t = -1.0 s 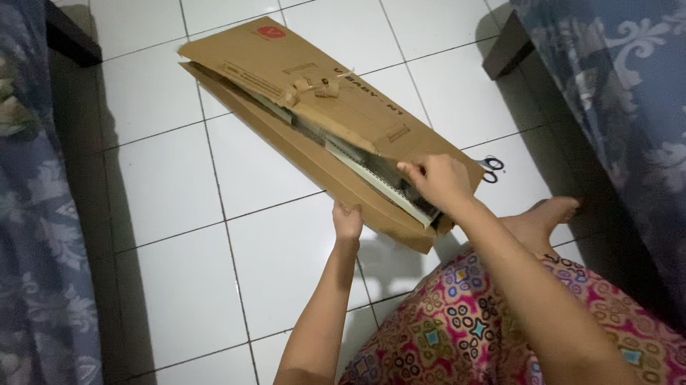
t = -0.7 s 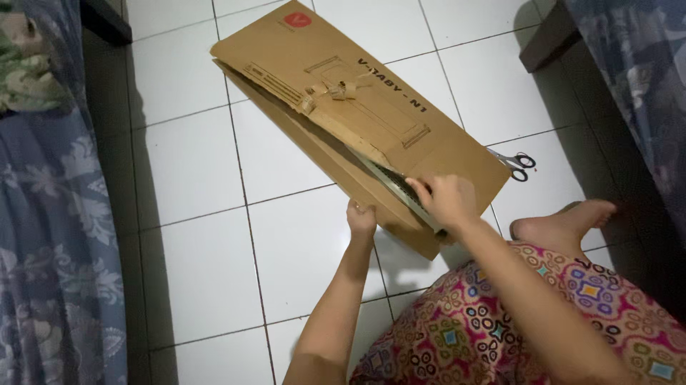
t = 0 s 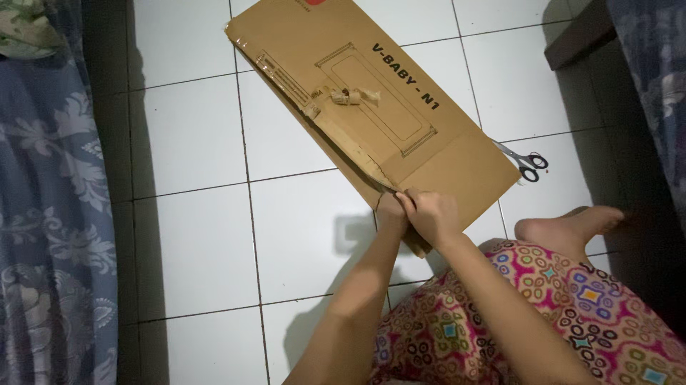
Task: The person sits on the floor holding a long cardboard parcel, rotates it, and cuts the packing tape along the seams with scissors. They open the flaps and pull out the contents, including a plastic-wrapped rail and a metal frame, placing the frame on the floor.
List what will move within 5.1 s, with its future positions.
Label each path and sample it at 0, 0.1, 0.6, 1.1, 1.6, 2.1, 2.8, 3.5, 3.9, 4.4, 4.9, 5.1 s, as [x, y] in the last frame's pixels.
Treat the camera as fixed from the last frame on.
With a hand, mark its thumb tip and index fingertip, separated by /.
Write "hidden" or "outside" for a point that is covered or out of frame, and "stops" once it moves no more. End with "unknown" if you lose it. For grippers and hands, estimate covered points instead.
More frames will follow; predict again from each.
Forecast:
long brown cardboard box: [370, 112] [370, 113] [372, 117] [377, 116] [376, 113] [375, 117] [390, 135] [438, 164] [442, 171] [440, 167] [436, 153] [433, 149]
white L-shaped metal bracket: [359, 198] [351, 200] [315, 210] [234, 228] [219, 229] [232, 228] stops
white L-shaped metal bracket: hidden hidden hidden hidden hidden hidden hidden hidden hidden [245, 164] [175, 205] [178, 218]
left hand: [411, 183]/[404, 182] [404, 182]/[398, 183] [327, 210]/[327, 212] [249, 222]/[248, 219] [233, 229]/[225, 224] [241, 231]/[232, 228] [326, 92]/[317, 101] [337, 110]/[329, 122] [340, 116]/[344, 121] [284, 176]/[276, 180] [217, 261]/[210, 244] [213, 277]/[207, 264]
right hand: [395, 192]/[407, 198] [398, 192]/[409, 200] [397, 192]/[408, 196] [399, 184]/[409, 186] [400, 181]/[412, 185] [412, 179]/[425, 186] [464, 202]/[474, 199] [493, 245]/[508, 249] [487, 254]/[507, 263] [489, 243]/[503, 245] [485, 224]/[505, 229] [482, 218]/[505, 225]

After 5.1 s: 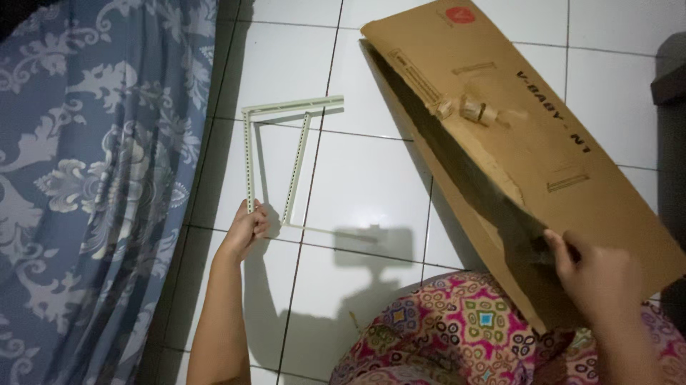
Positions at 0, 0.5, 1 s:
long brown cardboard box: [514, 155] [516, 157] [511, 141]
white L-shaped metal bracket: [249, 155] [270, 144] [273, 139]
left hand: [263, 218]/[261, 205] [286, 197]/[281, 187] [278, 182]/[273, 179]
right hand: [548, 235]/[569, 249] [549, 235]/[568, 243] [600, 221]/[617, 234]

